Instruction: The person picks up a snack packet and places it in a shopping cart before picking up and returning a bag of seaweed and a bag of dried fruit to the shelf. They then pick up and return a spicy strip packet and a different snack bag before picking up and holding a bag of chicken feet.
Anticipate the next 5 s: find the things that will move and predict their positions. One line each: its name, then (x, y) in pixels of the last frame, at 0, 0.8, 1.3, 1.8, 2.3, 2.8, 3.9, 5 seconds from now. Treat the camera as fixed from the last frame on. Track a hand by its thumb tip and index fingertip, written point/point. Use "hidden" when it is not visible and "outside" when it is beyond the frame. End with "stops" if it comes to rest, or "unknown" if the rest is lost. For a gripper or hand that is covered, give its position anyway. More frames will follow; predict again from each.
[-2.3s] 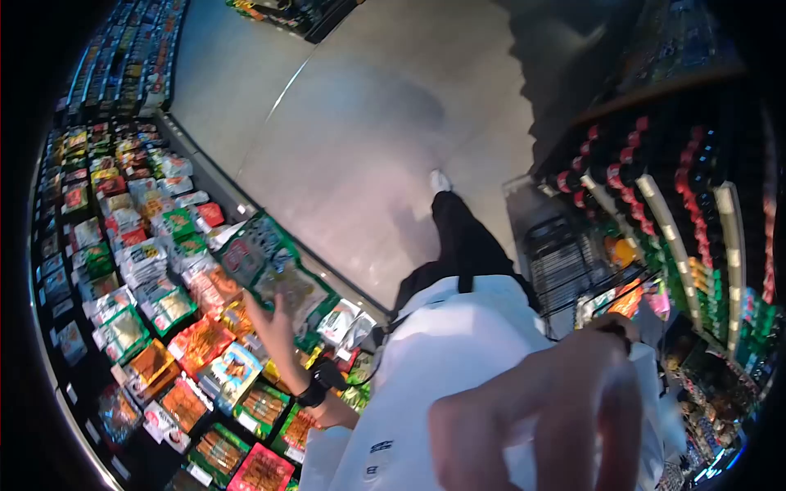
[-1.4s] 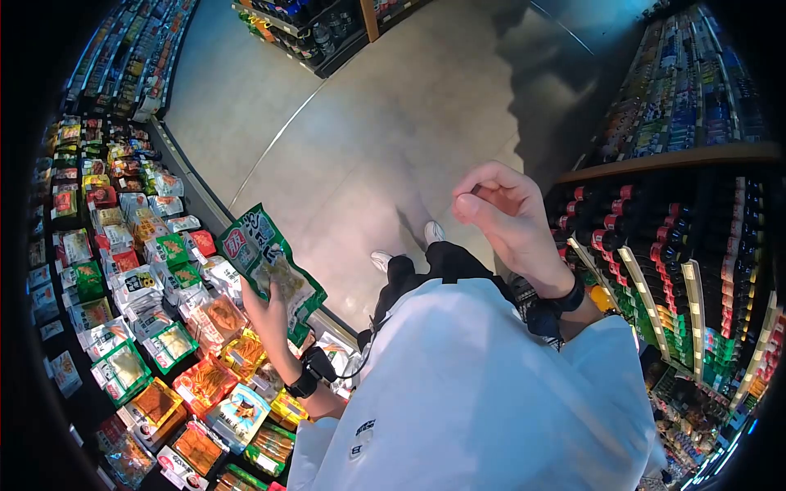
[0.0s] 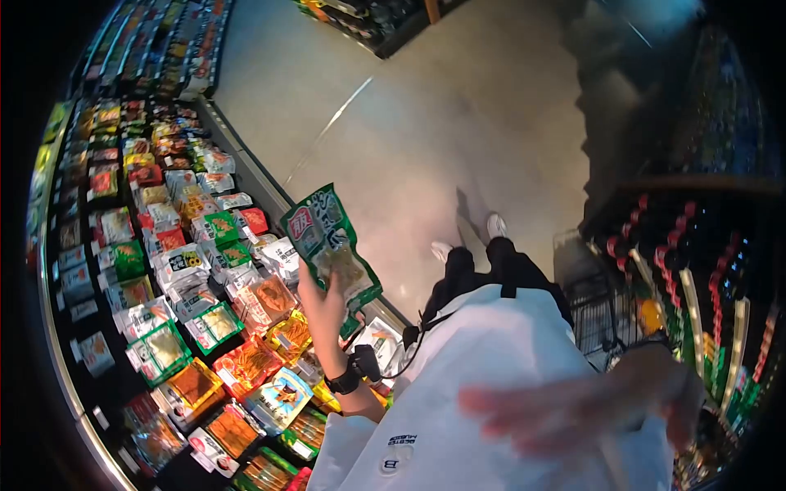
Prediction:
green bag of chicken feet: (330, 252) (321, 268) (312, 272) (321, 255) (369, 229) (358, 220) (359, 229) (357, 222)
left hand: (335, 271)/(313, 246) (320, 282)/(299, 263) (312, 285)/(291, 264) (323, 268)/(303, 246) (369, 259)/(354, 224) (359, 250)/(346, 227) (358, 258)/(341, 232) (355, 253)/(342, 222)
right hand: (612, 488)/(517, 440) outside (449, 309)/(437, 289) (493, 301)/(499, 300) (509, 262)/(508, 202) outside outside (595, 240)/(596, 240)

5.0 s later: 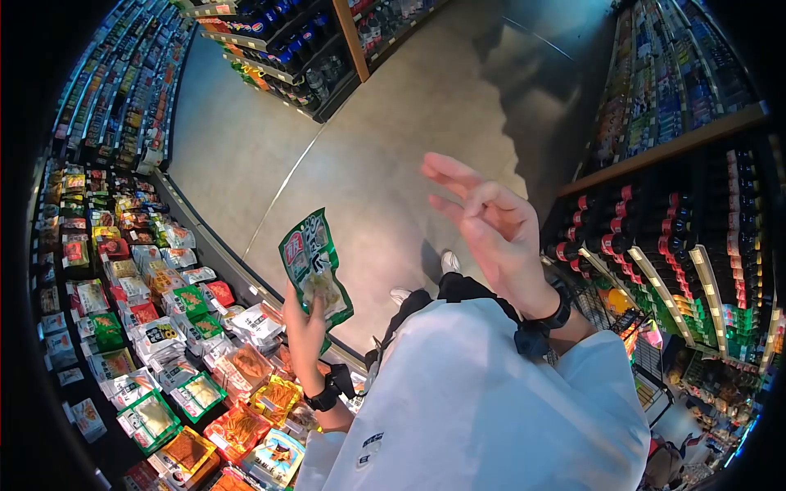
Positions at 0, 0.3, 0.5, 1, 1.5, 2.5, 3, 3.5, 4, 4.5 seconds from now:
green bag of chicken feet: (314, 268) (314, 267) (315, 267) (308, 270) (333, 264) (485, 233) (583, 289) (649, 350) (659, 374) (646, 433)
left hand: (316, 295)/(302, 269) (317, 294)/(303, 267) (318, 293)/(303, 267) (312, 293)/(297, 269) (334, 290)/(325, 264) (477, 247)/(480, 225) (577, 296)/(584, 278) (646, 356)/(649, 346) (657, 376)/(662, 367) (644, 434)/(648, 429)
right hand: (466, 222)/(470, 224) (460, 228)/(470, 229) (461, 239)/(476, 254) (454, 194)/(453, 168) (480, 226)/(474, 215) (566, 290)/(562, 283) (546, 389)/(539, 388) (564, 419)/(556, 418) (556, 438)/(558, 436) (587, 485)/(588, 483)

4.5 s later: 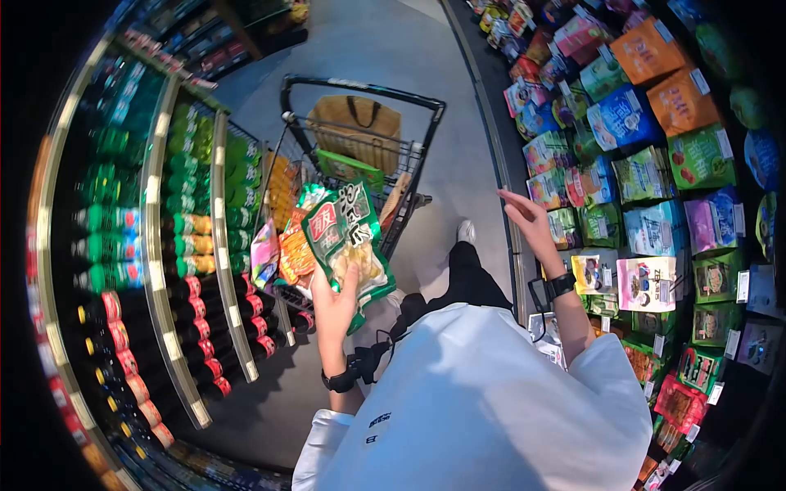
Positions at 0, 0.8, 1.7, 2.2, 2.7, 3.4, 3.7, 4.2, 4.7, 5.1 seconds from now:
green bag of chicken feet: (348, 245) (520, 60) outside outside (325, 8) (291, 49) (278, 48) stops
left hand: (352, 266)/(340, 248) (527, 72)/(514, 62) outside/(381, 1) outside/(345, 3) (341, 7)/(321, 16) (303, 38)/(298, 49) (291, 36)/(286, 48) stops
right hand: (508, 208)/(502, 195) (608, 93)/(597, 84) outside outside (342, 6)/(341, 9) outside/(239, 5) (249, 0)/(227, 3) (251, 11)/(235, 18) (252, 11)/(248, 13) (254, 6)/(251, 7)

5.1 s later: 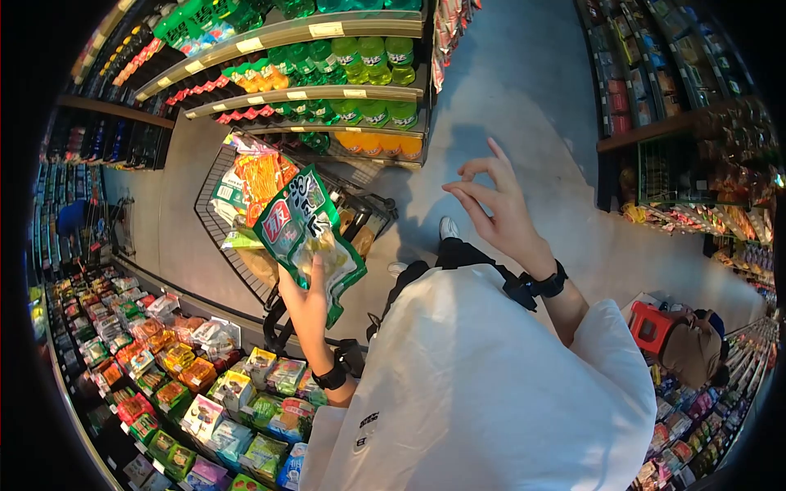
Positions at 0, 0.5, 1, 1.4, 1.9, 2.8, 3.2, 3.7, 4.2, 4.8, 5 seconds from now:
green bag of chicken feet: (309, 237) (319, 229) (315, 232) (313, 231) (314, 229) (309, 236) (312, 242) (346, 251) (314, 271) (275, 314) (273, 318)
left hand: (319, 257)/(302, 243) (327, 250)/(313, 234) (322, 253)/(309, 239) (320, 253)/(305, 238) (322, 251)/(307, 233) (316, 256)/(302, 240) (323, 256)/(307, 240) (340, 257)/(327, 235) (307, 280)/(295, 261) (270, 323)/(266, 314) (269, 326)/(266, 316)
right hand: (461, 194)/(453, 190) (488, 176)/(472, 169) (480, 173)/(470, 156) (501, 172)/(494, 165) (484, 175)/(469, 177) (453, 191)/(454, 158) (452, 192)/(445, 213) (423, 193)/(433, 218) (400, 210)/(386, 206) (368, 197)/(311, 225) (357, 215)/(306, 237)

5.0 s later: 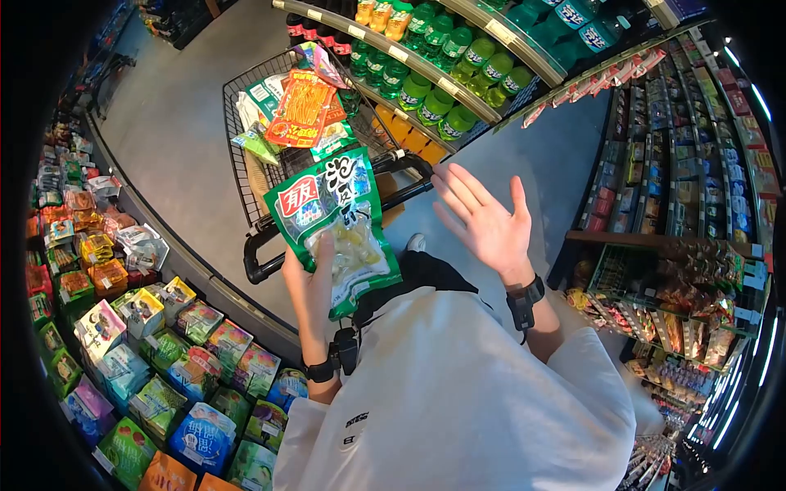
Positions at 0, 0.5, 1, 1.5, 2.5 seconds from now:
green bag of chicken feet: (334, 228) (343, 227) (386, 230) (383, 268) (228, 391)
left hand: (327, 235)/(319, 223) (335, 232)/(325, 223) (382, 234)/(366, 225) (380, 275)/(364, 268) (225, 400)/(218, 392)
right hand: (518, 175)/(450, 165) (473, 204)/(472, 214) (464, 262)/(461, 265) (463, 268)/(466, 275) (419, 281)/(422, 273)

